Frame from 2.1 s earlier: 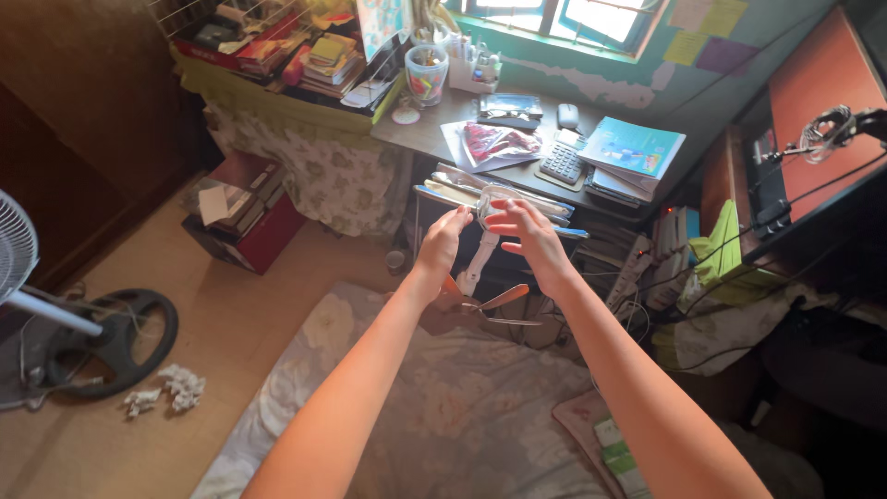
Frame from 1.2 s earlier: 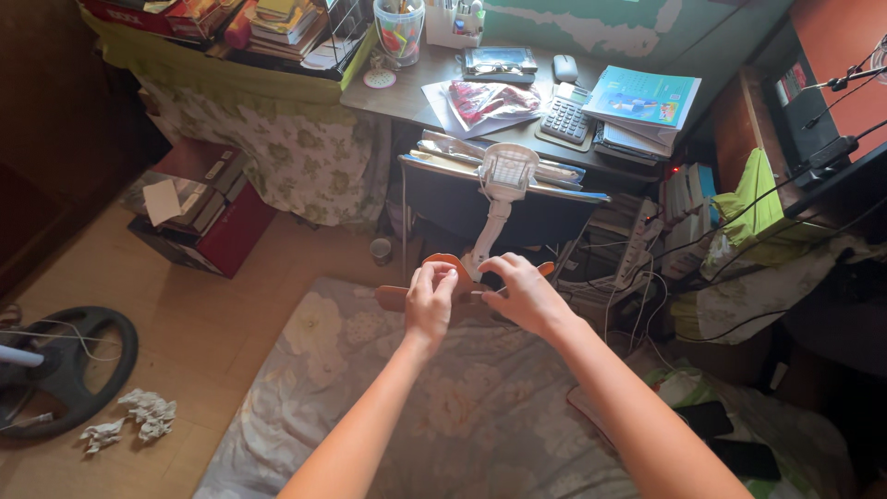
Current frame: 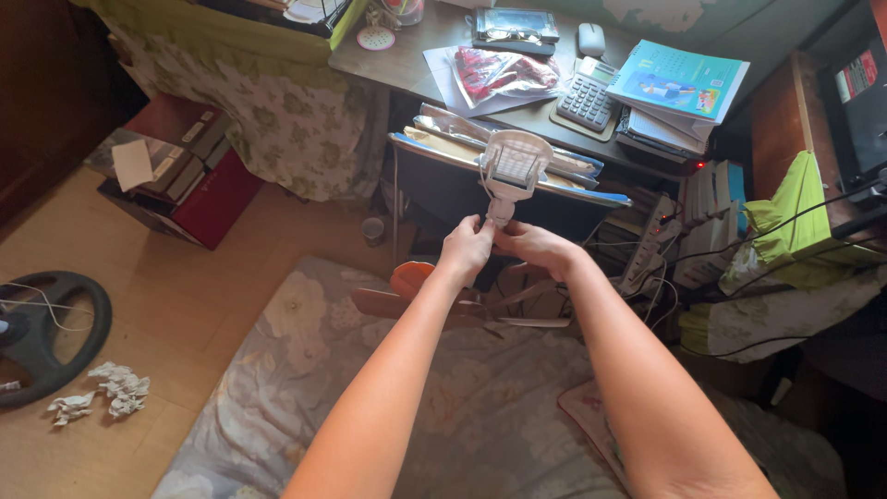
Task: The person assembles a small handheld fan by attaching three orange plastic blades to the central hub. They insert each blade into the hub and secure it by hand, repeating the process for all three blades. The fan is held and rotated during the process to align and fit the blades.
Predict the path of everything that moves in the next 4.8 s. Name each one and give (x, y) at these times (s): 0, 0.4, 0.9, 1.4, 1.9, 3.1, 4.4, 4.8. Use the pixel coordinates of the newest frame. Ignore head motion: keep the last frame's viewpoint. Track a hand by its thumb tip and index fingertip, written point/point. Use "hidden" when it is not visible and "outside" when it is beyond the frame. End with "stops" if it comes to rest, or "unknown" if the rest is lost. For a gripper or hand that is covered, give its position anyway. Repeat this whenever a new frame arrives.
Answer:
clip fan with white arm and orange hub: (474, 291) (476, 293) (476, 301) (481, 310) (481, 309) (476, 301) (474, 317) (475, 318)
orange plastic fan blade: (524, 295) (524, 295) (524, 295) (524, 295) (524, 295) (524, 295) (555, 294) (554, 290)
left hand: (491, 218)/(476, 216) (497, 220)/(483, 224) (488, 245)/(483, 241) (495, 247)/(488, 237) (498, 245)/(491, 241) (480, 294)/(474, 292) (482, 345)/(462, 309) (479, 347)/(466, 311)
right hand: (490, 231)/(487, 229) (492, 230)/(486, 226) (492, 230)/(486, 242) (500, 253)/(491, 255) (502, 245)/(496, 256) (493, 311)/(481, 294) (506, 337)/(510, 313) (502, 333)/(508, 315)

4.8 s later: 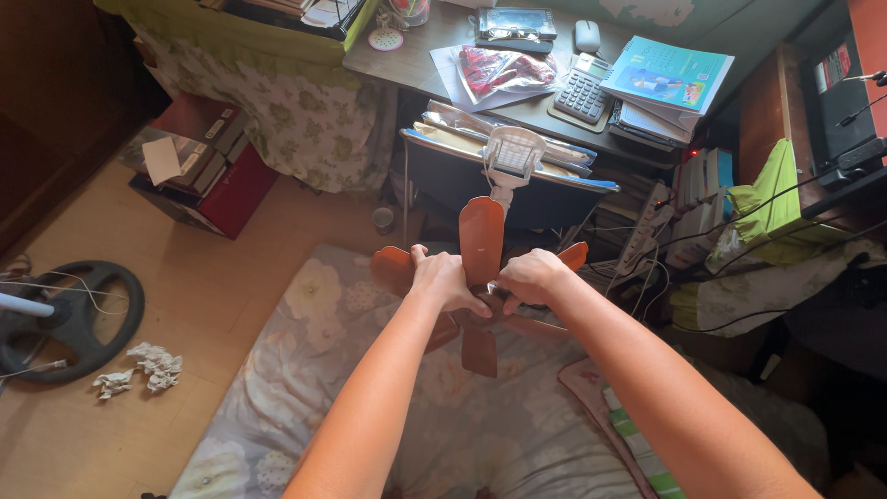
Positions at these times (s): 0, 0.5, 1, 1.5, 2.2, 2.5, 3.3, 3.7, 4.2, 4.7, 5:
orange plastic fan blade: (554, 268) (553, 266) (573, 266) (581, 273) (559, 283) (631, 308) (671, 432) (588, 397) (495, 373) (477, 370) (472, 383)
left hand: (487, 323)/(475, 292) (487, 323)/(477, 290) (485, 322)/(473, 287) (491, 313)/(474, 292) (527, 254)/(512, 219) (536, 248)/(519, 223) (559, 379)/(560, 364) (520, 361)/(524, 347) (450, 350)/(442, 341) (447, 342)/(434, 328) (451, 337)/(446, 328)
right hand: (507, 311)/(512, 296) (508, 311)/(511, 301) (505, 288)/(515, 295) (501, 286)/(517, 277) (527, 217)/(525, 206) (548, 222)/(549, 213) (614, 278)/(601, 272) (546, 345)/(547, 328) (493, 348)/(493, 343) (473, 338)/(475, 337) (475, 330)/(471, 324)

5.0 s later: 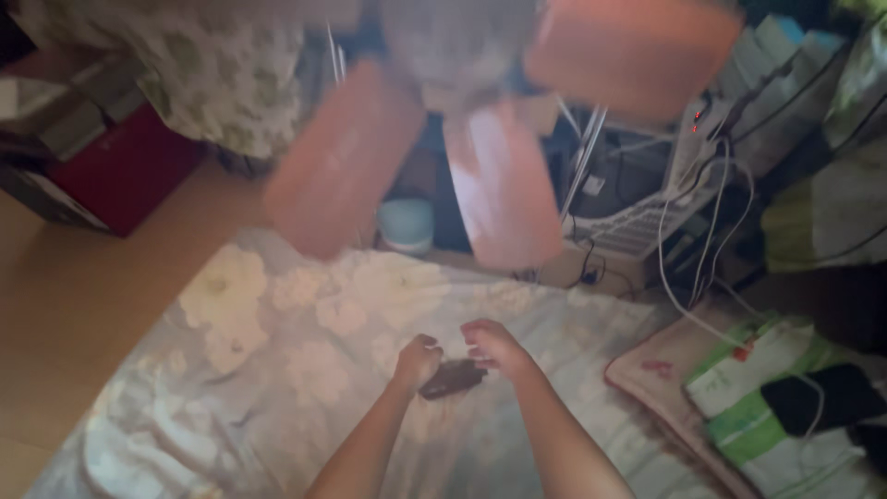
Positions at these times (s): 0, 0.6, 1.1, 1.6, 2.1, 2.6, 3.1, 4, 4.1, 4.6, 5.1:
clip fan with white arm and orange hub: (450, 42) (450, 42) (450, 42) (417, 61) (454, 148) (455, 177) (446, 191) (438, 190) stops
orange plastic fan blade: (631, 53) (631, 53) (631, 53) (631, 53) (644, 162) (625, 195) (636, 174) (626, 172) (625, 170) (622, 171) (687, 152)
left hand: (437, 350)/(431, 340) (432, 371)/(430, 369) (448, 386)/(426, 386) (456, 190)/(484, 109) (466, 254)/(484, 166) (468, 268)/(463, 191) (458, 266)/(459, 205) (450, 265)/(456, 204) (451, 264)/(457, 202) (462, 263)/(466, 190) (461, 259)/(462, 193)
right hand: (470, 335)/(464, 329) (505, 298)/(492, 289) (529, 312)/(524, 328) (494, 157)/(506, 118) (476, 233)/(495, 181) (489, 268)/(508, 239) (478, 254)/(499, 215) (490, 250)/(512, 236) (492, 249)/(516, 237) (498, 249)/(514, 238) (502, 185)/(529, 215)

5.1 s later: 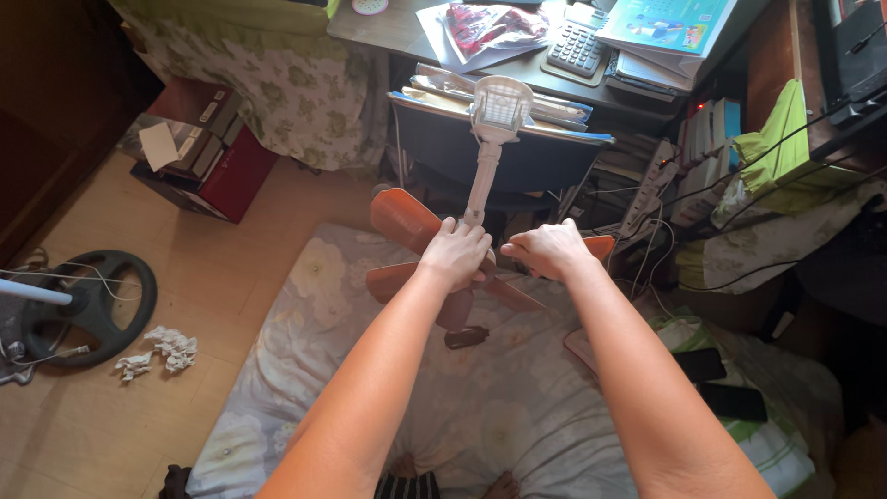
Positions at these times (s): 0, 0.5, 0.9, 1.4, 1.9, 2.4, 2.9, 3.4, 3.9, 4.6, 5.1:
orange plastic fan blade: (579, 249) (557, 263) (573, 312) (512, 328) (484, 325) (476, 326) (472, 332) (463, 337) stops
orange plastic fan blade: (513, 295) (513, 295) (513, 295) (513, 295) (513, 295) (513, 295) (513, 295) (513, 295) (513, 295) (513, 295) (570, 247)
left hand: (481, 280)/(482, 246) (528, 266)/(520, 246) (572, 343)/(546, 312) (501, 349)/(491, 320) (478, 330)/(468, 291) (468, 322)/(461, 290) (466, 312)/(458, 299) (470, 310)/(461, 298) (469, 330)/(466, 321) (501, 363)/(486, 345) (500, 282)/(494, 265)
right hand: (502, 249)/(515, 258) (543, 237)/(538, 222) (571, 291)/(575, 279) (513, 321)/(510, 315) (489, 306)/(482, 304) (478, 307)/(473, 306) (481, 301)/(479, 298) (487, 290)/(483, 284) (502, 313)/(493, 304) (494, 321)/(489, 319) (498, 271)/(502, 288)

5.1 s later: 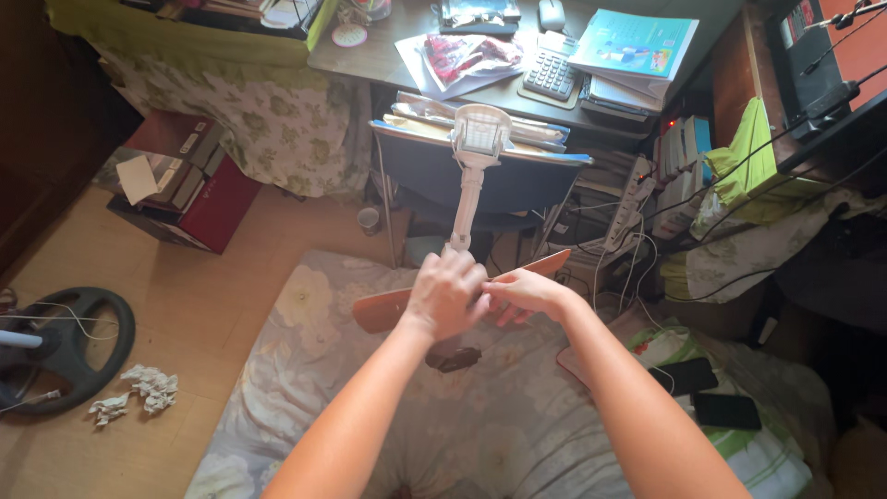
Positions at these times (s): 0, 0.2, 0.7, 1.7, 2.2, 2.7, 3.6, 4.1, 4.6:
clip fan with white arm and orange hub: (460, 274) (463, 272) (464, 275) (465, 277) (464, 278) (460, 277) (454, 273) (435, 168) (435, 168)
orange plastic fan blade: (538, 268) (536, 268) (521, 276) (540, 268) (541, 270) (549, 267) (517, 265) (540, 267) (581, 284)
left hand: (485, 299)/(478, 282) (482, 299)/(471, 251) (483, 304)/(466, 263) (499, 305)/(482, 273) (490, 301)/(481, 274) (493, 298)/(480, 272) (507, 286)/(489, 257) (520, 259)/(509, 241) (544, 272)/(536, 258)
right hand: (484, 287)/(488, 304) (487, 297)/(484, 301) (494, 302)/(489, 261) (497, 287)/(502, 284) (497, 291)/(501, 291) (498, 290)/(499, 292) (500, 254)/(499, 249) (522, 235)/(516, 220) (559, 258)/(564, 242)

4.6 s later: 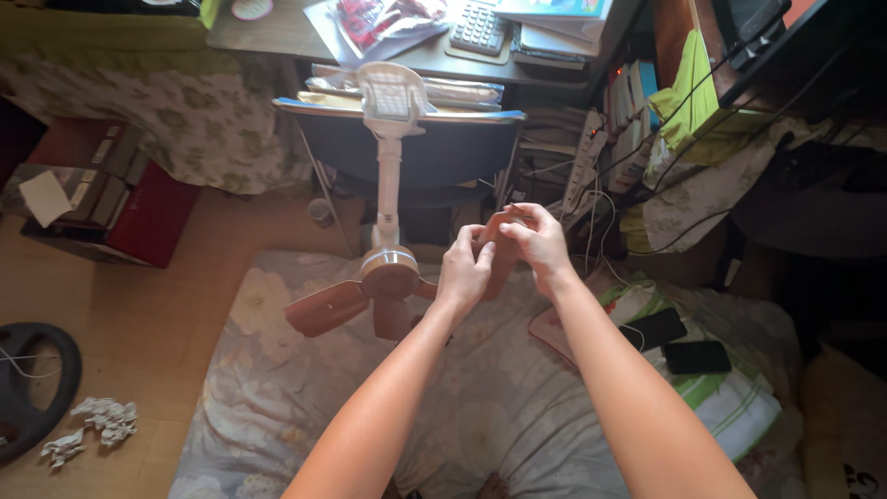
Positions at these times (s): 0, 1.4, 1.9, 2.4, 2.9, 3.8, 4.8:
orange plastic fan blade: (498, 254) (438, 325) (426, 327) (421, 328) (419, 337) stops
left hand: (490, 243)/(482, 230) (448, 331)/(438, 299) (434, 329)/(423, 296) (432, 330)/(421, 304) (431, 306)/(419, 299) (425, 317)/(427, 289) (438, 321)/(444, 311)
right hand: (505, 226)/(509, 209) (457, 299)/(459, 292) (437, 294)/(439, 292) (434, 292)/(441, 283) (434, 288)/(436, 279) (444, 287)/(440, 278) (451, 298)/(458, 301)

